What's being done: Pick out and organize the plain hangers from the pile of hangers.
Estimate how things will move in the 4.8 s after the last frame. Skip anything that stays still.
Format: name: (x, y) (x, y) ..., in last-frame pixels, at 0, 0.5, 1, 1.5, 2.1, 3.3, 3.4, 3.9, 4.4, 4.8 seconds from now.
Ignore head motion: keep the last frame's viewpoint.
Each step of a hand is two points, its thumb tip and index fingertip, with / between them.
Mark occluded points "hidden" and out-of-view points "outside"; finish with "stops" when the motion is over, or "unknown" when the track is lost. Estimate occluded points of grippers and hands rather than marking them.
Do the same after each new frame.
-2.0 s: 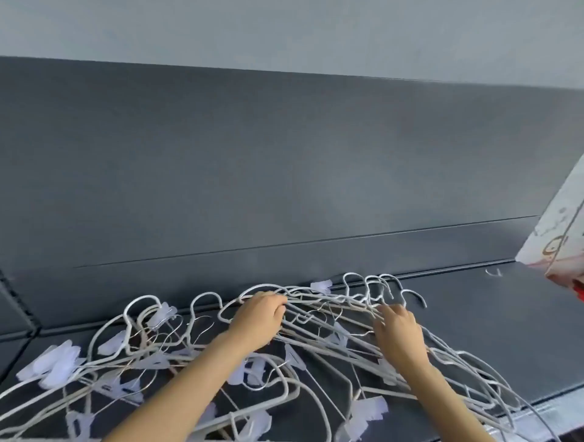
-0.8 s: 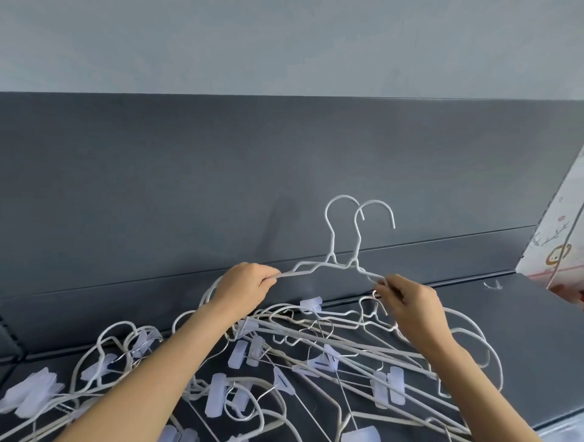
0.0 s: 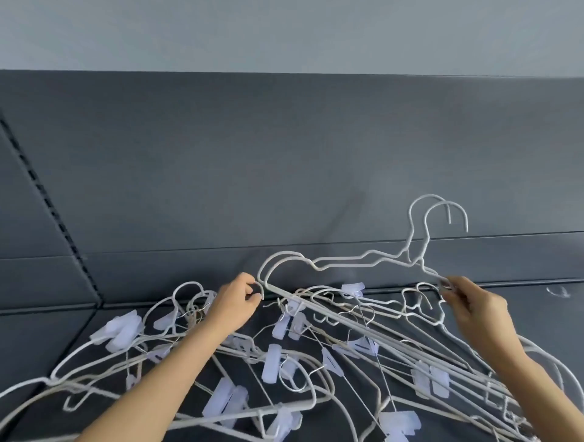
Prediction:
pair of white plain hangers: (411, 310) (396, 311) (419, 290) (356, 300) outside outside outside outside hidden hidden
left hand: (258, 293)/(254, 282) (254, 318)/(263, 324) (256, 304)/(263, 312) (280, 261)/(266, 247) outside outside outside outside/(18, 341) (263, 346)/(266, 333) (371, 335)/(368, 328)
right hand: (444, 290)/(441, 288) (427, 294)/(426, 291) (454, 273)/(446, 276) (379, 267)/(376, 279) (107, 270)/(113, 273) outside outside (109, 349)/(135, 328) (350, 355)/(362, 344) (471, 361)/(478, 361)

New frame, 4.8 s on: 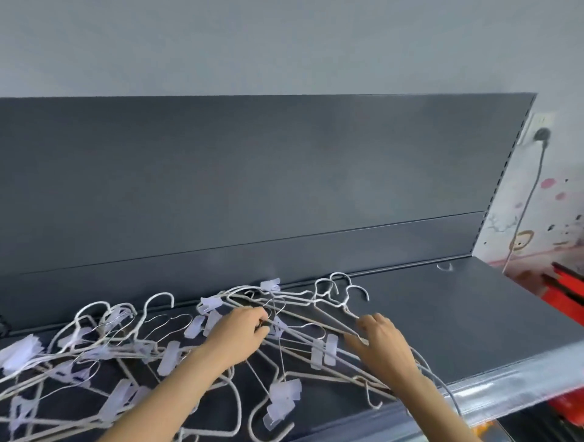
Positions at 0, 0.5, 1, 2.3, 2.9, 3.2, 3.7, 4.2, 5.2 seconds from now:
beige plain hanger: hidden (321, 322) (321, 322) (329, 290) (351, 288) (357, 283) (349, 281) (347, 267) (219, 318)
white plain hanger: (338, 335) (338, 335) (337, 331) (350, 308) (378, 299) (384, 298) (376, 296) (375, 284) (251, 313)
wire hanger with clips: (277, 330) (277, 330) (277, 330) (279, 314) (257, 323) (256, 314) (245, 281) (231, 324) hidden
left hand: (266, 318)/(267, 314) (273, 300)/(270, 307) (278, 297)/(271, 310) (261, 252)/(265, 249) (219, 273)/(226, 275) (217, 259)/(221, 252) (188, 250)/(191, 250) (177, 289)/(180, 285) (162, 289)/(171, 287)
right hand: (349, 329)/(358, 329) (350, 315)/(362, 311) (350, 308)/(354, 313) (355, 272)/(352, 280) (380, 264)/(377, 271) (387, 261)/(382, 270) (379, 259)/(375, 268) (380, 245)/(374, 254) (259, 277)/(255, 271)

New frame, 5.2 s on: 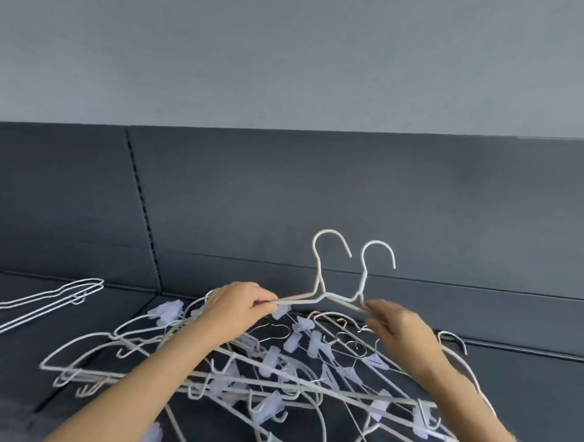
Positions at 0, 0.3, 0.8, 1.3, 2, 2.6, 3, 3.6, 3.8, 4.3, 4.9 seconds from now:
beige plain hanger: (319, 342) (207, 338) outside outside outside outside outside outside outside outside outside
white plain hanger: (351, 348) (201, 340) outside outside outside outside outside outside outside outside outside
left hand: (278, 298)/(283, 298) (158, 301)/(170, 299) outside outside outside outside outside outside outside outside outside
right hand: (366, 313)/(362, 306) (259, 303)/(256, 297) (27, 294)/(32, 288) outside (15, 277)/(21, 282) (27, 283)/(32, 285) (0, 280)/(11, 274) (79, 273)/(101, 272) (98, 272)/(107, 277) (24, 299)/(42, 290) outside

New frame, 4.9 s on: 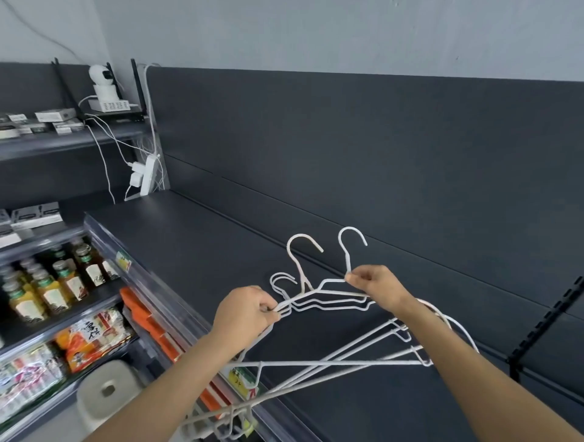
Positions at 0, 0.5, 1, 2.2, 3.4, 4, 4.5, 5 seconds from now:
beige plain hanger: (310, 335) (315, 325) (273, 282) (290, 260) stops
white plain hanger: (347, 324) (357, 320) (383, 294) (296, 307) (342, 367) hidden hidden hidden
left hand: (281, 311)/(279, 312) (289, 294)/(294, 304) (245, 252)/(252, 259) (261, 299)/(259, 306) outside unknown
right hand: (343, 277)/(344, 285) (353, 262)/(360, 281) (385, 242)/(387, 260) (296, 262)/(300, 277) outside unknown

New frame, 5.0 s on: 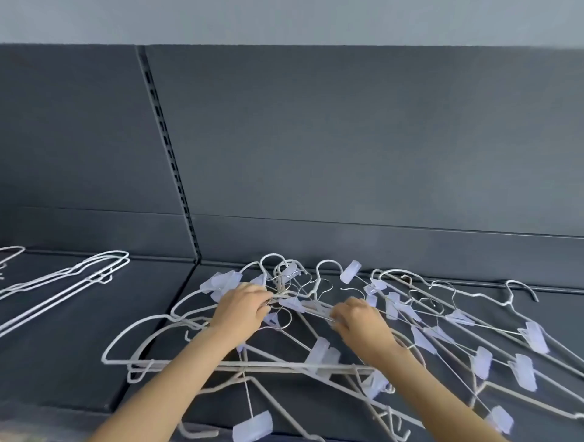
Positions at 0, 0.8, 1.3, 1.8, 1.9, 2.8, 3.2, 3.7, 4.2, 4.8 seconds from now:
wire hanger with clips: (319, 312) (384, 271) (426, 320) (426, 320) (426, 320) hidden hidden hidden hidden hidden
pair of white plain hangers: (283, 335) (283, 335) (283, 335) (293, 332) (297, 318) (314, 283) (320, 286) (336, 266) (335, 267) (383, 242)
wire hanger with clips: (242, 354) (242, 354) (242, 354) (242, 354) (242, 354) (246, 313) (237, 313) (193, 327) (200, 345) (209, 328)
left hand: (269, 298)/(275, 286) (261, 290)/(259, 277) (263, 287)/(261, 296) (251, 294)/(248, 307) (254, 275)/(252, 285) (251, 311)/(244, 310) (235, 317)/(241, 332) (195, 323)/(201, 327) (218, 296)/(222, 303) (318, 290)/(318, 269)
right hand: (330, 318)/(331, 313) (423, 302)/(419, 306) (383, 299)/(377, 298) (345, 317)/(351, 330) (349, 304)/(361, 317) (364, 264)/(369, 281) (365, 271)/(375, 291) (383, 260)/(383, 278) (384, 260)/(381, 273) (434, 258)/(434, 273)

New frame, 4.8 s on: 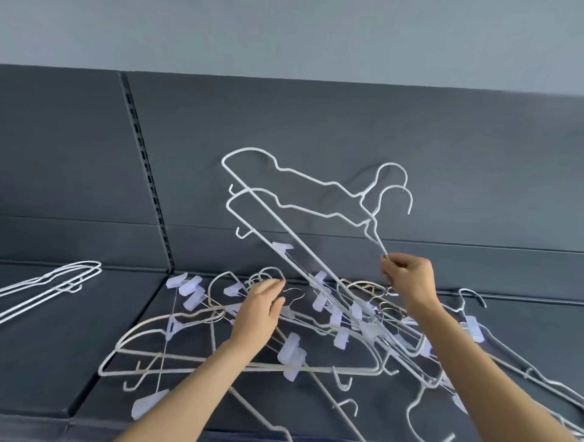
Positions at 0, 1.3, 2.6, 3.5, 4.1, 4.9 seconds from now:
pair of white plain hangers: (342, 251) (374, 218) (372, 219) (390, 216) (403, 230) (341, 279)
wire hanger with clips: hidden (333, 285) (317, 253) (322, 242) (288, 275) hidden
left hand: (281, 294)/(283, 275) (320, 278)/(325, 277) (309, 259)/(317, 257) (318, 254)/(327, 255) (280, 277)/(282, 283) (301, 259)/(287, 215)
right hand: (383, 263)/(383, 277) (415, 238)/(414, 245) (409, 242)/(401, 244) (419, 239)/(409, 243) (445, 248)/(436, 252) (392, 265)/(398, 280)

